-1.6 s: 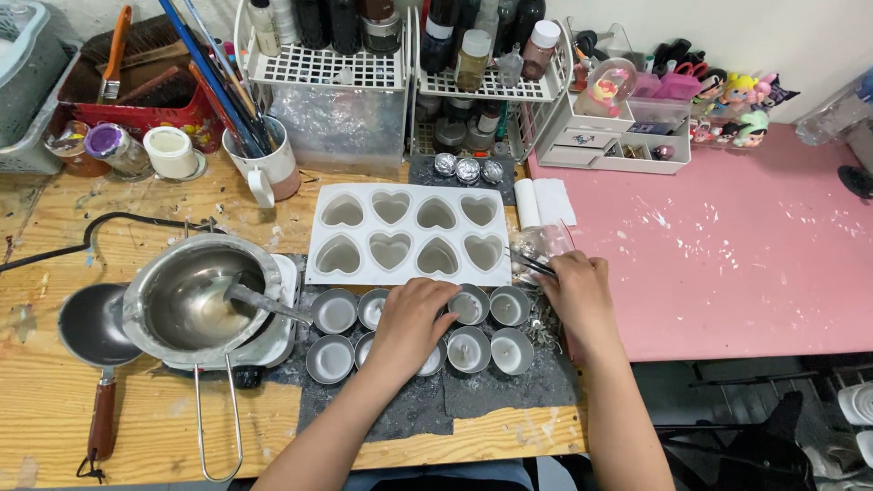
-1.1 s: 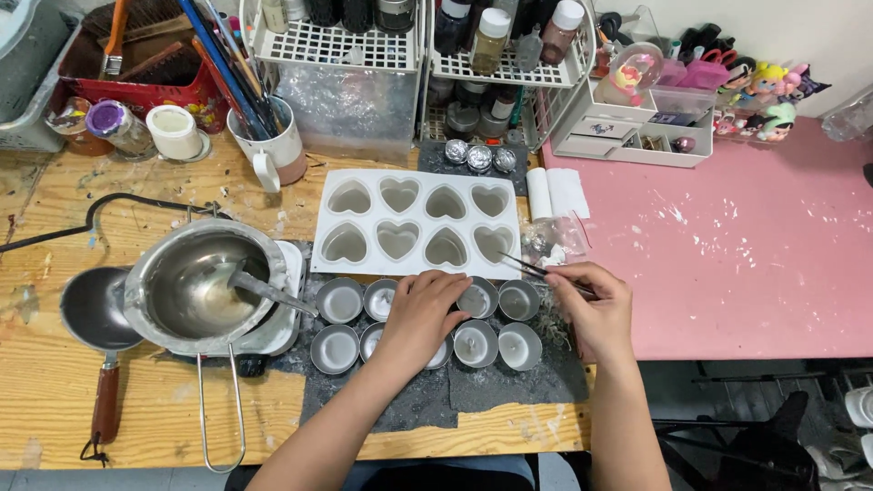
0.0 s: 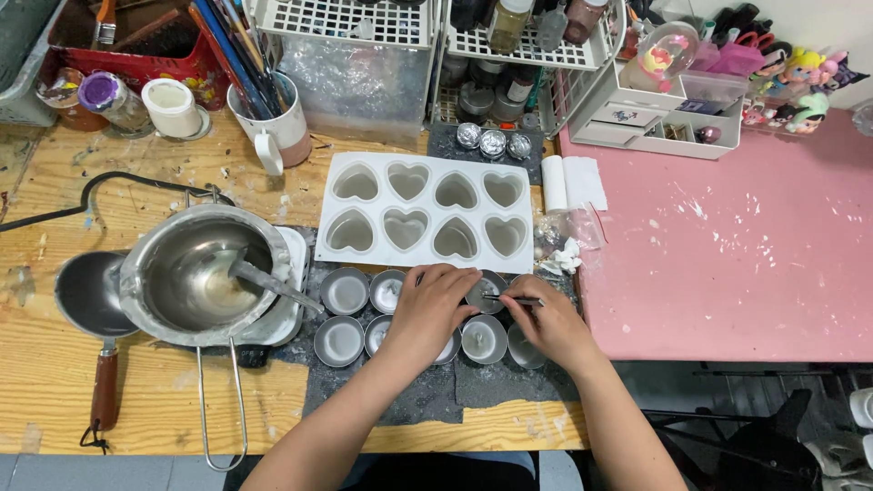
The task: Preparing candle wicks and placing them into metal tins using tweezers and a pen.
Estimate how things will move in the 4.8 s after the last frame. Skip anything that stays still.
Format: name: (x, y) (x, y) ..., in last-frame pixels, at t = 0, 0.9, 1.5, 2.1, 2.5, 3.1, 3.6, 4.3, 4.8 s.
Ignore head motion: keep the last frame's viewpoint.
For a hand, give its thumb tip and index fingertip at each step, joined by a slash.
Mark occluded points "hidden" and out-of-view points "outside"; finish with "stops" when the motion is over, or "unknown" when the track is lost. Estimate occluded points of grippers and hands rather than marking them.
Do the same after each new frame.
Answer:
metal tweezers: (513, 299) (510, 301) (529, 290) (594, 289) (608, 310) (614, 298) (600, 294) (557, 333) (648, 337)
crumpled white tissue: (567, 255) (567, 255) (567, 255) (567, 255) (567, 255) (567, 255) (567, 255) (489, 305) (456, 278)
left hand: (475, 313)/(477, 273) (475, 312)/(477, 273) (476, 313)/(478, 272) (476, 311)/(475, 261) (478, 309)/(475, 262) (477, 308)/(477, 269) (482, 298)/(481, 263) (484, 311)/(493, 295) (441, 284)/(453, 263)
right hand: (505, 304)/(509, 298) (497, 305)/(504, 296) (522, 291)/(525, 288) (590, 283)/(583, 287) (599, 311)/(602, 302) (608, 298)/(613, 292) (593, 291)/(594, 292) (554, 327)/(550, 324) (658, 335)/(650, 337)

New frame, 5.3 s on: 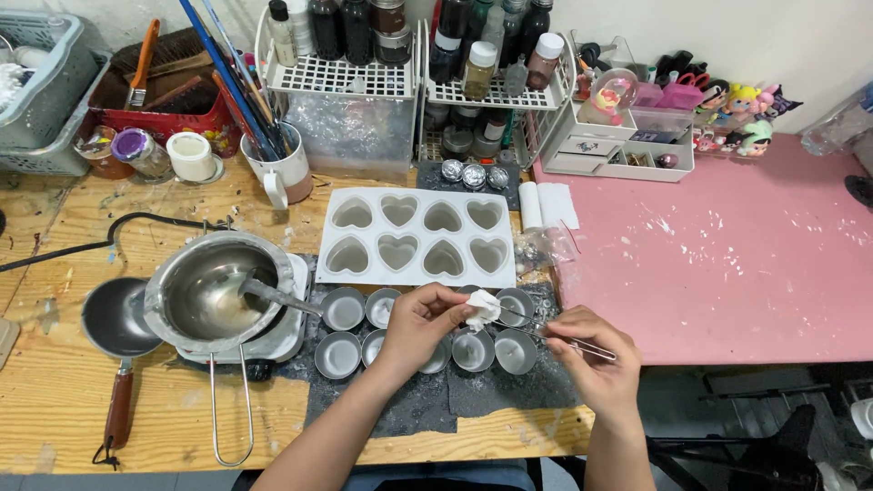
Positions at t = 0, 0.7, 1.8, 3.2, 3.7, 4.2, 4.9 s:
metal tweezers: (559, 336) (580, 289) (590, 313) (555, 352) (571, 352) (566, 358) (546, 343)
crumpled white tissue: (483, 307) (541, 274) stops
left hand: (466, 310)/(468, 303) (477, 315)/(487, 293) (475, 325)/(473, 316) (493, 348)/(504, 325) (488, 348)/(503, 328) (487, 348)/(496, 327) (482, 338)/(488, 313)
right hand: (553, 340)/(556, 329) (579, 292)/(579, 288) (582, 306)/(592, 299) (557, 349)/(573, 343) (572, 349)/(590, 341) (565, 353)/(582, 348) (544, 343)/(552, 336)

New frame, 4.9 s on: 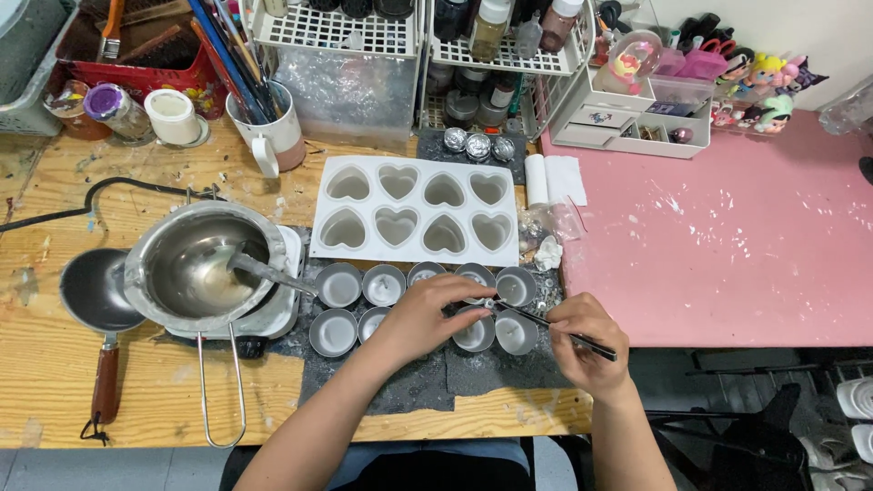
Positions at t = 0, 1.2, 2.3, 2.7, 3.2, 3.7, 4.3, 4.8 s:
metal tweezers: (555, 327) (548, 323) (505, 290) (500, 286) (499, 284) (493, 286) stops
short wick with metal tab: (488, 303) (492, 308) (474, 286) (472, 284) (477, 283) hidden hidden hidden
left hand: (487, 320)/(494, 293) (484, 321)/(492, 308) (458, 297)/(465, 267) (458, 299)/(466, 269) (459, 300)/(466, 271) (463, 302)/(470, 277) (461, 304)/(464, 284) (462, 304)/(466, 283)
right hand: (552, 326)/(563, 320) (544, 327)/(550, 316) (502, 299)/(498, 286) (494, 295)/(491, 283) (492, 294)/(489, 280) (485, 295)/(483, 281) stops

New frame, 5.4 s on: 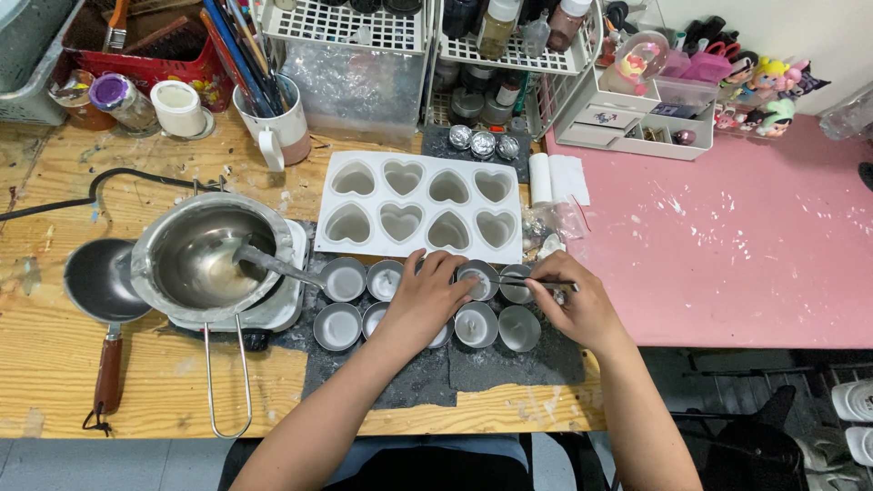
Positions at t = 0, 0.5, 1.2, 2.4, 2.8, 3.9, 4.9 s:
metal tweezers: (536, 282) (577, 297) (598, 365) (590, 317) (606, 309) (548, 301) (616, 290)
short wick with metal tab: hidden hidden hidden hidden hidden (488, 310) (555, 286)
left hand: (466, 302)/(472, 280) (465, 303)/(473, 282) (465, 301)/(472, 280) (469, 302)/(474, 279) (468, 302)/(474, 279) (483, 303)/(490, 292) (543, 301)/(553, 268)
right hand: (527, 288)/(534, 279) (575, 295)/(586, 289) (591, 356)/(598, 354) (587, 310)/(596, 305) (599, 300)/(611, 294) (557, 292)/(565, 285) (626, 282)/(630, 277)

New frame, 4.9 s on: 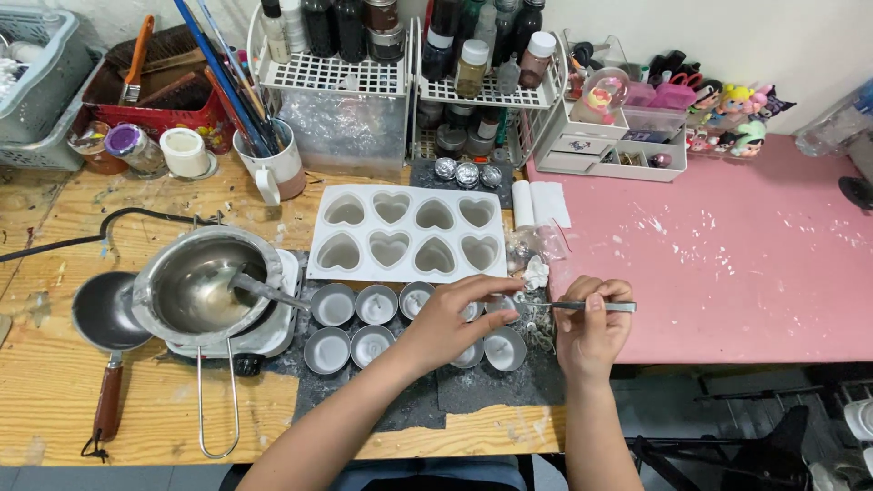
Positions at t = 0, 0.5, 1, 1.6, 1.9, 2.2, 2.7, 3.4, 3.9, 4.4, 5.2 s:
metal tweezers: (587, 306) (536, 302) (546, 332) (547, 313) (549, 320) (554, 325) (548, 347) stops
short wick with metal tab: (529, 304) (495, 314) (484, 308) (487, 303) (484, 306) (485, 308) (473, 322) stops
left hand: (513, 319)/(521, 286) (485, 318)/(497, 303) (475, 304)/(491, 302) (478, 316)/(493, 293) (477, 316)/(486, 301) (476, 316)/(483, 303) (465, 331)/(478, 314) stops
right hand: (594, 297)/(599, 292) (549, 286)/(548, 289) (555, 343)/(557, 324) (563, 311)/(565, 300) (565, 319)/(571, 308) (566, 324)/(574, 314) (555, 353)/(567, 337) (546, 350)/(554, 339) stops

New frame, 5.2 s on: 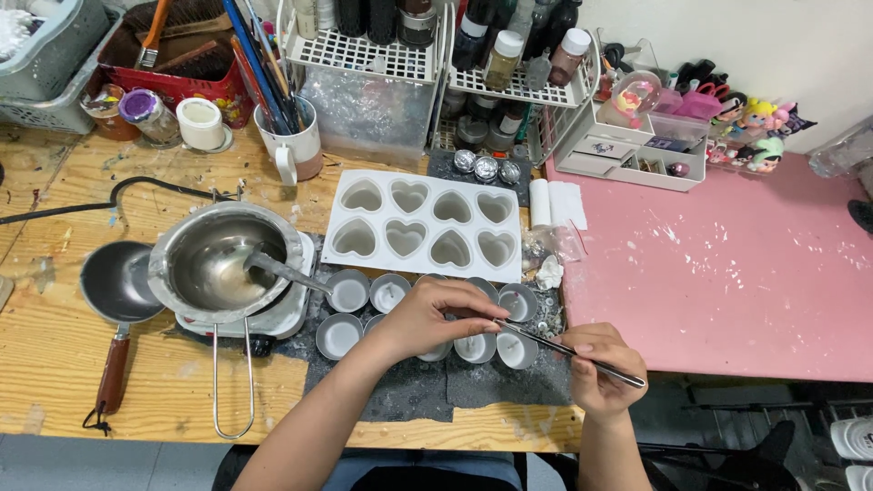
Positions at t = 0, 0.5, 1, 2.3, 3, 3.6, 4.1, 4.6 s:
metal tweezers: (569, 352) (569, 352) (570, 353) (515, 351) (435, 360) (423, 358) (410, 352) (380, 334)
short wick with metal tab: (496, 323) (495, 322) (495, 322) (446, 325) (369, 350) (359, 350) (349, 346) (336, 331)
left hand: (490, 329)/(505, 315) (490, 329)/(503, 316) (490, 330)/(503, 316) (375, 338)/(376, 320) (372, 363)/(370, 338) (361, 361)/(361, 340) (357, 359)/(352, 326) (346, 359)/(332, 329)
right hand: (575, 357)/(581, 345) (577, 357)/(585, 342) (574, 356)/(583, 342) (515, 348)/(521, 343) (430, 359)/(437, 351) (419, 355)/(421, 347) (411, 352)/(405, 343) (378, 341)/(373, 331)

